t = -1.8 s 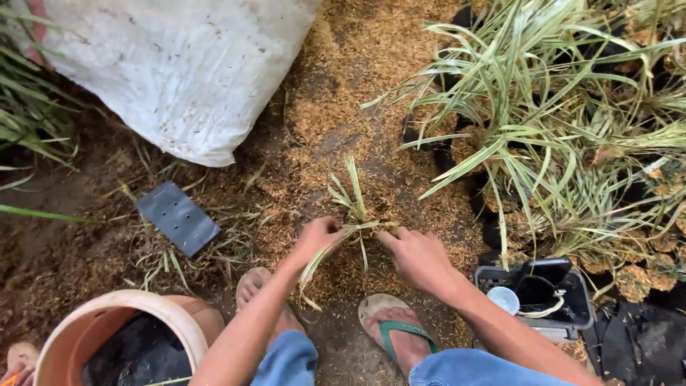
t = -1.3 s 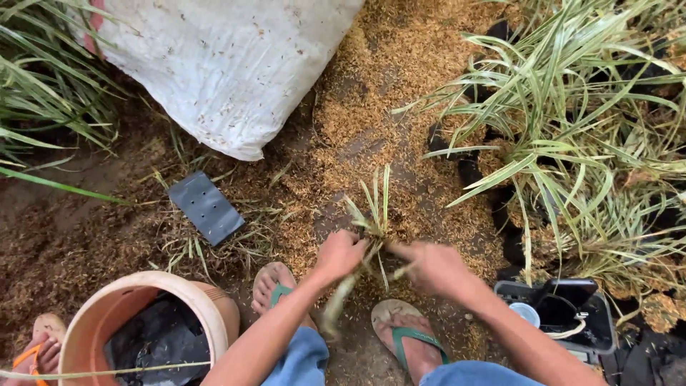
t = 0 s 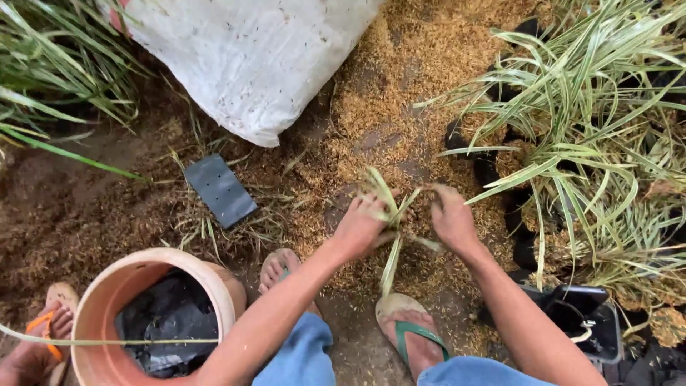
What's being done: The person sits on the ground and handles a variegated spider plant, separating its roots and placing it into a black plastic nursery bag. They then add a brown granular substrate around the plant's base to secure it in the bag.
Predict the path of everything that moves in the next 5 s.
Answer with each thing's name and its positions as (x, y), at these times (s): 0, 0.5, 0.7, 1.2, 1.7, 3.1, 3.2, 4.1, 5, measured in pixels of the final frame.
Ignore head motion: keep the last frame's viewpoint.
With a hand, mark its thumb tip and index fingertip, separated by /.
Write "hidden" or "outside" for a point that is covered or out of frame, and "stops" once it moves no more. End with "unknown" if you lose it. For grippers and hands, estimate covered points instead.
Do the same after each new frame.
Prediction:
variegated spider plant in black nursery bag: (394, 220) (409, 212) (405, 211) (403, 216) (406, 202) (403, 217) (402, 216) (398, 224) (397, 222)
left hand: (398, 232)/(392, 222) (409, 218)/(395, 214) (404, 219)/(394, 206) (408, 230)/(399, 208) (411, 199)/(395, 202) (381, 220)/(374, 220) (381, 223)/(374, 220) (385, 246)/(384, 245) (385, 242)/(384, 248)
right hand: (428, 212)/(423, 193) (375, 283)/(348, 262) (386, 273)/(368, 267) (415, 281)/(406, 270) (407, 260)/(398, 243) (435, 212)/(430, 206) (417, 223)/(414, 217) (413, 264)/(404, 247) (407, 260)/(402, 252)

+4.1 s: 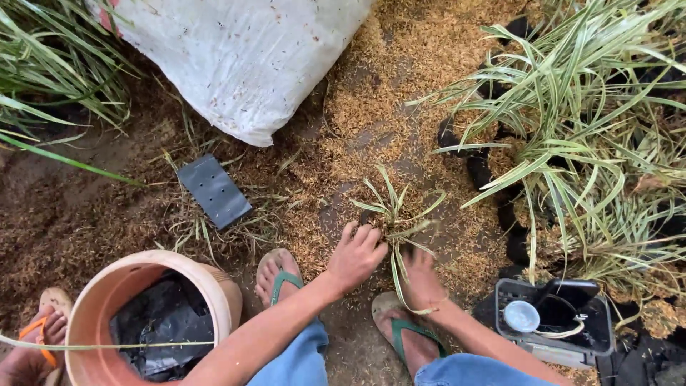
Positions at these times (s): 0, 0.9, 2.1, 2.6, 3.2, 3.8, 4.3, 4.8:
variegated spider plant in black nursery bag: (392, 227) (391, 225) (388, 227) (385, 229) (384, 233) (361, 235) (358, 233) (362, 223)
left hand: (380, 249)/(379, 248) (380, 245)/(379, 251) (375, 236)/(374, 223) (372, 233)/(366, 227) (366, 235)/(362, 235) (345, 234)/(339, 233) (347, 246)/(337, 248) (378, 242)/(370, 212)
right hand: (408, 267)/(399, 250) (402, 263)/(397, 255) (409, 238)/(404, 223) (401, 241)/(397, 224) (384, 233)/(390, 227) (377, 231)/(377, 213) (372, 228)/(374, 209) (375, 201)/(383, 176)

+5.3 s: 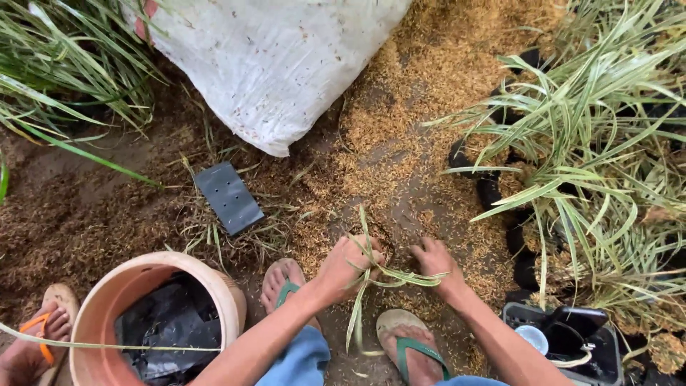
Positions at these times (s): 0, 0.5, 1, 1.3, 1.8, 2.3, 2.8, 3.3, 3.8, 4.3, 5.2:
variegated spider plant in black nursery bag: (372, 261) (378, 255) (373, 243) (365, 247) (386, 237) (382, 239) (387, 234) (378, 244) (386, 241) (378, 240) (377, 240)
left hand: (377, 267)/(376, 267) (376, 266)/(378, 259) (361, 248)/(361, 239) (371, 269)/(371, 230) (394, 236)/(385, 230) (396, 234)/(388, 234) (405, 232)/(384, 229) (365, 243)/(361, 235) (367, 244)/(369, 239) (362, 249)/(362, 240) (389, 249)/(380, 247)
right hand: (419, 259)/(410, 248) (398, 239)/(381, 226) (387, 239)/(384, 236) (415, 233)/(418, 213) (356, 300)/(326, 285) (403, 298)/(393, 290) (377, 288)/(368, 256) (408, 261)/(404, 249) (402, 259)/(402, 245) (409, 297)/(425, 261) (428, 283)/(418, 279)

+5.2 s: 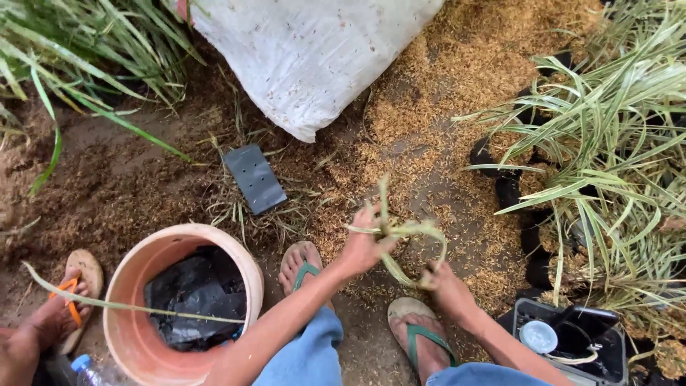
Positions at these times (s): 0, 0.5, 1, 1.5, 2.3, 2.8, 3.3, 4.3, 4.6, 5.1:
variegated spider plant in black nursery bag: (386, 232) (385, 233) (387, 235) (387, 243) (392, 251) (386, 240) (387, 234) (383, 227) (381, 232) (386, 239)
left hand: (398, 241)/(389, 239) (386, 237)/(383, 213) (383, 246)/(380, 232) (379, 250)/(398, 238) (379, 249)/(386, 249) (381, 244)/(382, 240) (378, 242)/(378, 237) (366, 229)/(368, 222) (370, 239)/(371, 230) (361, 235)/(353, 238)
right hand: (432, 277)/(422, 274) (408, 237)/(400, 225) (434, 219)/(433, 197) (392, 196)/(391, 172) (409, 238)/(399, 224) (404, 232)/(392, 228) (398, 246)/(397, 238) (408, 230)/(392, 220) (402, 234)/(399, 231) (415, 239)/(419, 233)

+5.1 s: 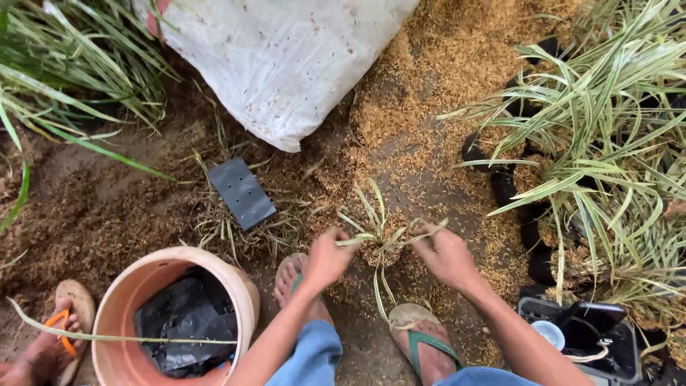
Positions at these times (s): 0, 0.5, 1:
right hand: (411, 244)/(416, 237) (403, 250)/(408, 248) (390, 248)/(402, 252)

